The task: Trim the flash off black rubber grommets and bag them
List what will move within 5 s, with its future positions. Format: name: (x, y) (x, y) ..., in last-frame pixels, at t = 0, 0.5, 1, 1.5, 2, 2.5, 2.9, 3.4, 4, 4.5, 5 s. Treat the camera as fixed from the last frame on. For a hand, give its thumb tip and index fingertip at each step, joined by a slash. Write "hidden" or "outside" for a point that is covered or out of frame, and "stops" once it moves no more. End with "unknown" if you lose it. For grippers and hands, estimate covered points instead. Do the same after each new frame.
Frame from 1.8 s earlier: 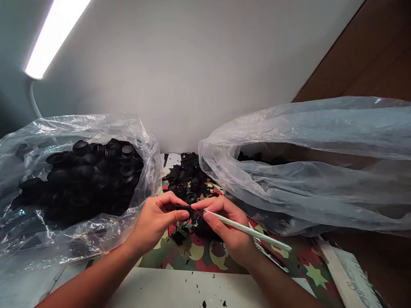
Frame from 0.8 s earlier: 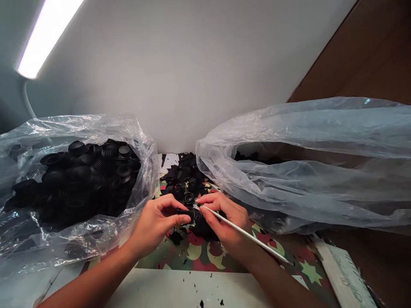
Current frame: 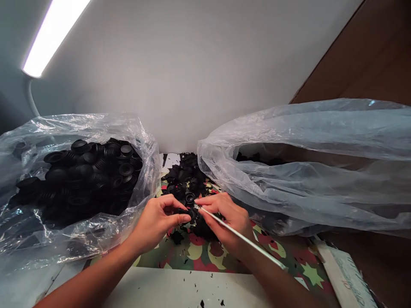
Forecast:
long white trimming tool: (238, 234) (231, 255) (235, 246) (228, 261) (237, 243) (238, 244) (235, 256) (241, 241) (234, 251) (238, 239) (231, 253)
right hand: (204, 208)/(202, 218) (194, 222)/(191, 229) (198, 220)/(194, 229) (194, 222)/(189, 231) (198, 216)/(197, 226) (197, 221)/(198, 231) (198, 224)/(196, 233) (200, 215)/(199, 225) (195, 222)/(194, 232) (198, 214)/(196, 224) (195, 220)/(192, 231)

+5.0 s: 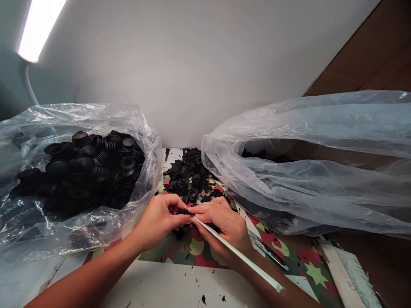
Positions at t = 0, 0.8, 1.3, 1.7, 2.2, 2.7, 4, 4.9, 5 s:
long white trimming tool: (236, 252) (243, 239) (231, 260) (231, 265) (227, 264) (232, 265) (242, 219) (236, 239) (235, 227)
black rubber grommet: (183, 212) (187, 214) (181, 216) (183, 220) (183, 220) (181, 221) (189, 200) stops
left hand: (196, 218)/(189, 219) (198, 221)/(188, 220) (183, 222)/(187, 224) (180, 225)/(185, 229) (181, 226)/(186, 229) (177, 228)/(183, 231) (193, 207)/(184, 198) (192, 209)/(186, 206) (193, 210)/(188, 207)
right hand: (198, 217)/(195, 228) (203, 206)/(204, 217) (195, 221)/(190, 231) (196, 226)/(192, 235) (199, 220)/(194, 234) (192, 231)/(188, 238) (202, 204)/(203, 213) (201, 205)/(199, 215) (207, 196)/(204, 205)

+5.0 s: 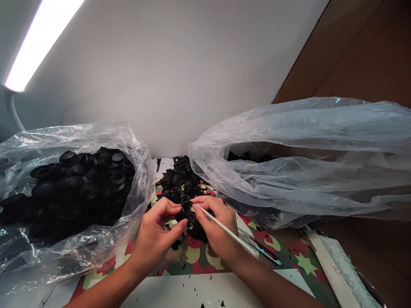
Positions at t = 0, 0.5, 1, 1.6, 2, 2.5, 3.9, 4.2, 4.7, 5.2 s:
long white trimming tool: (226, 230) (227, 208) (228, 218) (233, 222) (231, 224) (231, 212) (217, 230) (231, 209) (230, 221) (209, 240)
black rubber grommet: (184, 210) (168, 206) (163, 201) (113, 186) hidden hidden hidden hidden hidden hidden
left hand: (185, 219)/(180, 217) (167, 209)/(168, 202) (158, 200)/(167, 189) (117, 189)/(122, 176) (20, 198)/(45, 183) (206, 237)/(205, 229) (189, 215)/(182, 188) (188, 209)/(185, 194) (190, 213)/(187, 198) (181, 219)/(189, 212)
right hand: (198, 204)/(196, 213) (205, 197)/(205, 203) (200, 201)/(201, 209) (200, 208)/(200, 218) (199, 207)/(198, 216) (209, 195)/(207, 198) (201, 206)/(194, 206) (206, 198)/(208, 204) (198, 208)/(198, 213) (201, 207)/(194, 206)

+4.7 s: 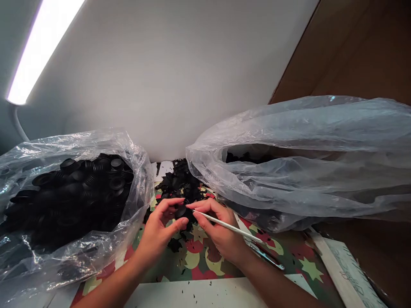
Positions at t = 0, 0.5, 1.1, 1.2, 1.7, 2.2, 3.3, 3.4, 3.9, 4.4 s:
long white trimming tool: (227, 226) (206, 245) (189, 260) (195, 270) (217, 256) (210, 233) (204, 212) (207, 214) (215, 211) (186, 251)
black rubber grommet: (183, 213) (180, 221) (177, 227) (177, 230) (170, 216) (178, 224) (179, 215) (181, 215) (184, 215) (185, 212)
left hand: (188, 217)/(184, 202) (179, 224)/(187, 216) (181, 232)/(187, 236) (181, 235)/(186, 237) (177, 218)/(173, 215) (183, 225)/(183, 219) (186, 222)/(182, 210) (188, 221)/(183, 210) (189, 223)/(186, 209) (184, 211)/(178, 209)
right hand: (195, 212)/(195, 217) (198, 211)/(192, 210) (182, 225)/(190, 234) (185, 232)/(193, 244) (204, 214)/(211, 236) (196, 211)/(190, 214) (194, 209)/(192, 217) (190, 211)/(191, 221) (193, 214)/(195, 224) (187, 222)/(186, 231)

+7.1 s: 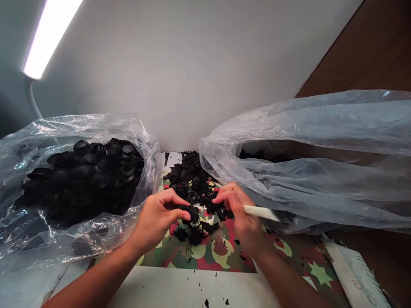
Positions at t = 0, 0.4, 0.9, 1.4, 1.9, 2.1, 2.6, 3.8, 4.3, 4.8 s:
long white trimming tool: (256, 211) (240, 241) (235, 252) (233, 253) (223, 266) (219, 265) (251, 225) (247, 228) (245, 242) (245, 245)
black rubber grommet: (189, 213) (186, 215) (182, 215) (182, 215) (183, 215) (183, 214) (191, 207) (191, 206) (152, 176) hidden
left hand: (191, 212)/(189, 210) (195, 221)/(189, 217) (196, 224)/(188, 222) (196, 226)/(188, 223) (196, 223)/(187, 221) (196, 224)/(186, 221) (198, 215)/(190, 202) (197, 214)/(192, 198) (152, 180)/(157, 171) (98, 141)/(110, 140)
right hand: (229, 192)/(213, 205) (202, 217)/(202, 221) (198, 224)/(195, 229) (198, 224)/(196, 231) (198, 224)/(186, 226) (198, 220)/(186, 222) (215, 200)/(215, 209) (207, 207)/(203, 216) (205, 216)/(201, 220) (202, 217)/(199, 224)

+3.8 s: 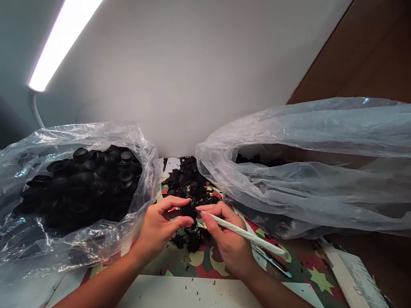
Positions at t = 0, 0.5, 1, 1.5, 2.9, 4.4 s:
long white trimming tool: (243, 233) (242, 248) (242, 250) (223, 236) (224, 252) (220, 217)
black rubber grommet: (188, 211) (150, 181) hidden hidden hidden hidden
black rubber grommet: hidden (154, 221) (154, 221) (163, 210) (183, 209) (193, 217)
left hand: (194, 219)/(190, 204) (150, 186)/(155, 177) (99, 149)/(111, 147) (161, 212)/(170, 211) (191, 213)/(187, 203) (194, 220)/(193, 207)
right hand: (204, 213)/(200, 221) (202, 222)/(198, 226) (199, 222)/(197, 229) (190, 211)/(190, 221) (197, 216)/(191, 222) (204, 202)/(201, 208)

